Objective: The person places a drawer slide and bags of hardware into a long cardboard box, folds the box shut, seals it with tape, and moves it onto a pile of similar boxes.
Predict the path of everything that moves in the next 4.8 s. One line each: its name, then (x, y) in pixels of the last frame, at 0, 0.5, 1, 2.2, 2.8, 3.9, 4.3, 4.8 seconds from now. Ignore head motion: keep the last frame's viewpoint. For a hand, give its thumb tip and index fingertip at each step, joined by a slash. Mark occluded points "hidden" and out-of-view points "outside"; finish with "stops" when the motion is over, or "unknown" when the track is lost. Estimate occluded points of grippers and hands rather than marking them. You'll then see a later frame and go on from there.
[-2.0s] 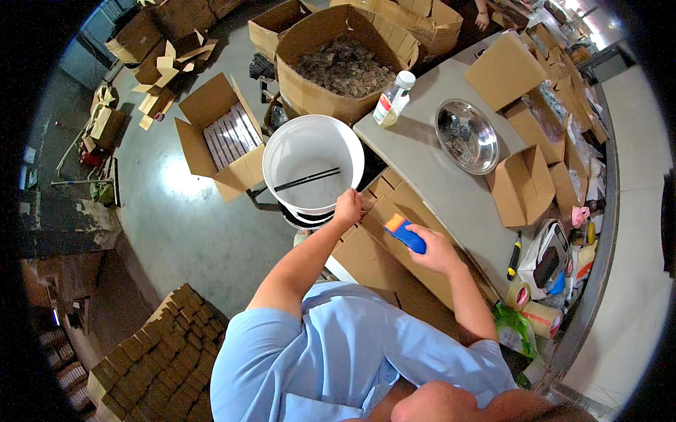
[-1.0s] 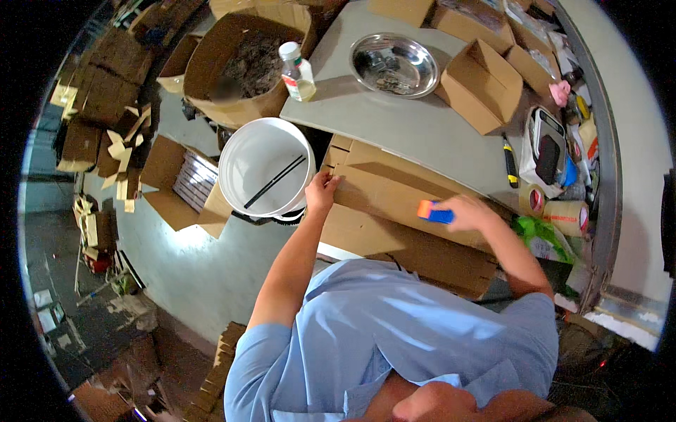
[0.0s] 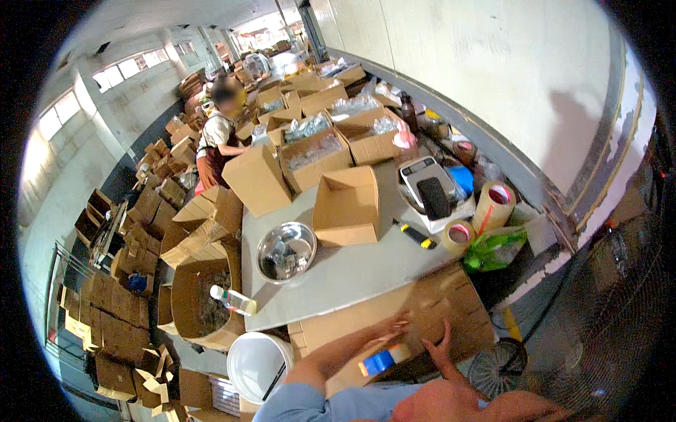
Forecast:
orange and blue tape dispenser: (381, 361) (381, 361) (381, 361) (385, 365) (463, 302) (456, 307) (456, 307) hidden
long taped cardboard box: (378, 356) (387, 354) (382, 360) (373, 371) (398, 355) (372, 359) (351, 378) outside
left hand: (406, 328)/(411, 313) (437, 324)/(443, 311) (444, 322)/(437, 311) (445, 322)/(445, 318) (439, 317)/(436, 317) (325, 385)/(305, 377) (301, 400)/(304, 397) outside
right hand: (422, 340)/(444, 320) (433, 331)/(451, 316) (435, 334)/(446, 326) (392, 367)/(391, 358) (471, 298)/(476, 291) (424, 318)/(430, 305) (413, 314)/(411, 307) (306, 418)/(292, 406)

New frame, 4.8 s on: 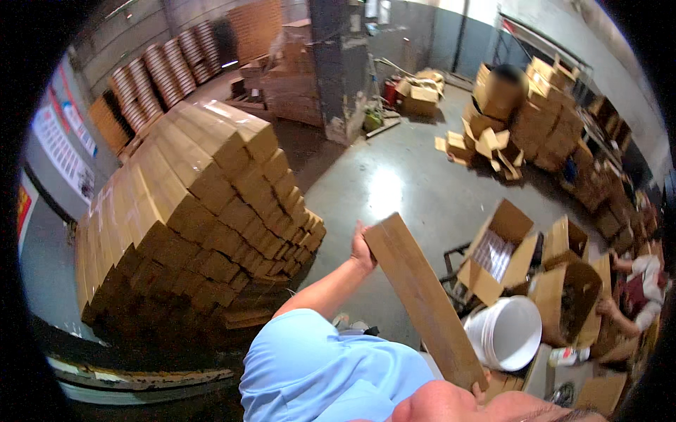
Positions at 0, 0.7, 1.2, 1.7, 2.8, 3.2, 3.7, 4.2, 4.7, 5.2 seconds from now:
long taped cardboard box: (425, 301) (239, 114) (235, 102) hidden hidden hidden hidden hidden hidden hidden
left hand: (359, 221)/(386, 224) (297, 259)/(305, 261) (319, 268)/(322, 269) (436, 325)/(434, 324) (497, 380)/(511, 374) (497, 370)/(507, 356) (471, 412)/(485, 415) (478, 415)/(477, 416) outside (485, 418)/(489, 420)
right hand: (482, 382)/(490, 366) (281, 122)/(291, 124) (339, 240)/(347, 235) outside outside outside outside outside outside outside

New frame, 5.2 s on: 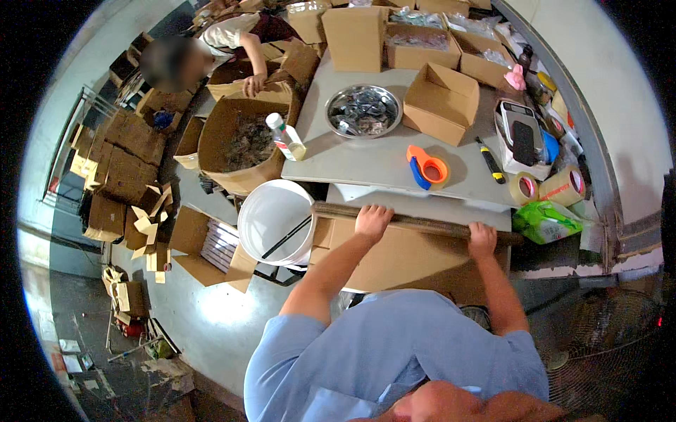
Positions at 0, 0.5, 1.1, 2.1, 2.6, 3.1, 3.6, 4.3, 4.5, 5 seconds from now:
flat slotted cardboard box blank: (414, 251) (406, 226) (403, 237) stops
white plastic bucket: (278, 223) (278, 223) (278, 223) (238, 226) (198, 247) (176, 344) (232, 355) (229, 299) (221, 299) (226, 295)
pair of thin black rods: (287, 236) (287, 236) (287, 236) (247, 242) (394, 220) (399, 224) stops
left hand: (385, 220)/(388, 211) (388, 273)/(388, 241) (289, 247)/(267, 243) (245, 274)/(239, 259) (210, 304)/(216, 285) (200, 385)/(198, 374) (247, 374)/(252, 377) (256, 313)/(260, 309) (252, 300)/(255, 297) (297, 271)/(293, 273)
right hand: (476, 232)/(473, 221) (472, 208)/(475, 192) (407, 263)/(413, 240) (260, 259)/(255, 241) (439, 258)/(440, 254) (435, 236)/(441, 223) (378, 249)/(381, 234) (333, 257)/(335, 245) (328, 259)/(325, 247) (321, 262)/(321, 249)

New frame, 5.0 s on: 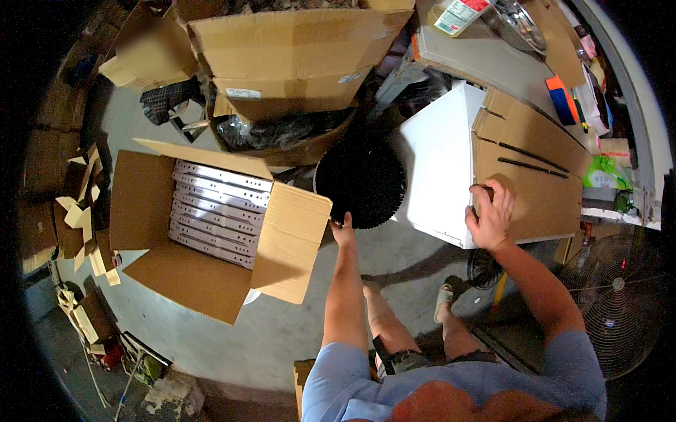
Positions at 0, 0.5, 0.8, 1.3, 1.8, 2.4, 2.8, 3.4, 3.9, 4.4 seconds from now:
pair of thin black rods: hidden (353, 221) (350, 226) (368, 272) (499, 202) (535, 174) stops
white metal drawer slide: hidden hidden hidden hidden hidden hidden (248, 177) (240, 186) (335, 131) (520, 160)
left hand: (346, 214)/(333, 216) (358, 216)/(353, 218) (360, 229)/(354, 228) (392, 360)/(382, 346) (548, 285)/(542, 265) (323, 228)/(310, 220) (275, 185)/(271, 187) (277, 203)/(269, 200) (380, 188)/(358, 186) (494, 160)/(497, 138)
right hand: (473, 210)/(477, 189) (483, 212)/(487, 192) (479, 213)/(483, 193) (469, 213)/(478, 190) (573, 231)/(576, 209) (533, 174)/(539, 156) (532, 186)/(542, 171) (528, 187)/(539, 167) (531, 179)/(551, 166) (553, 188)/(571, 171)

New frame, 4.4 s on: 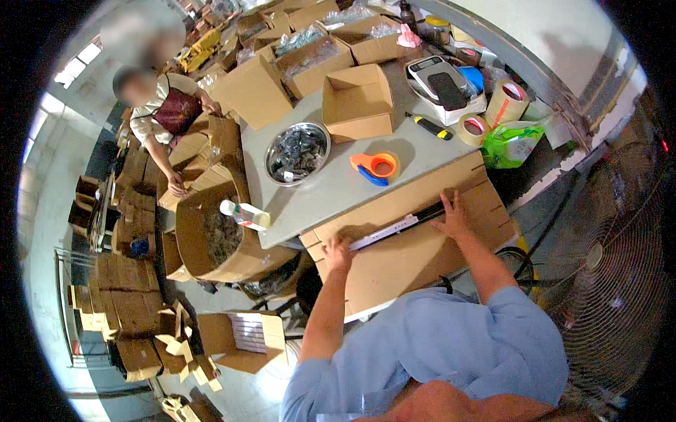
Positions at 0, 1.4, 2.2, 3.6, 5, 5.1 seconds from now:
pair of thin black rods: (410, 225) (410, 225) (389, 267) (430, 218) stops
white metal drawer slide: (380, 234) (374, 240) (376, 244) (376, 237) (367, 241) (367, 241)
left hand: (355, 253)/(347, 238) (350, 258)/(327, 244) (340, 182)/(332, 175) (373, 246)/(370, 225) (367, 195)/(373, 191) (371, 200)/(375, 196)
right hand: (435, 225)/(445, 194) (574, 310)/(553, 291) (419, 253)/(415, 236) (421, 240)/(422, 220) (380, 186)/(372, 194) (379, 188)/(372, 197)

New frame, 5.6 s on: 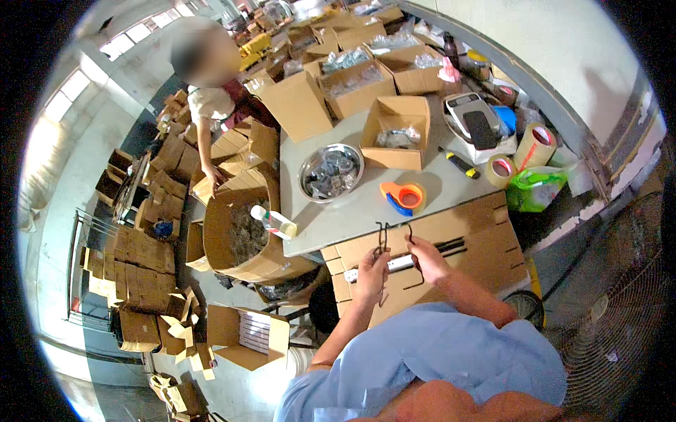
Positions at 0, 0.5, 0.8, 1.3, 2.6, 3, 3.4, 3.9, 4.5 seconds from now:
bunch of black wire hooks: (394, 258) (409, 260) (405, 265) (407, 269) (409, 260) (423, 265) (464, 254) (440, 227) (458, 254)
clear bag of dark hardware: hidden hidden hidden hidden (320, 183) (320, 183) (321, 177) (365, 181) (445, 242)
left hand: (386, 253)/(388, 252) (408, 262)/(409, 259) (397, 255)/(400, 252) (411, 264)/(412, 273) (394, 247)/(404, 246) (397, 241)/(410, 245) (326, 195)/(326, 192) (363, 195)/(362, 195) (345, 169)/(343, 167)
right hand: (409, 243)/(405, 237) (409, 249)/(404, 253) (420, 239)/(417, 247) (409, 246)/(400, 248) (403, 259)/(402, 254) (415, 261)/(416, 256) (456, 241)/(458, 247) (433, 223)/(434, 217) (448, 256)/(452, 252)

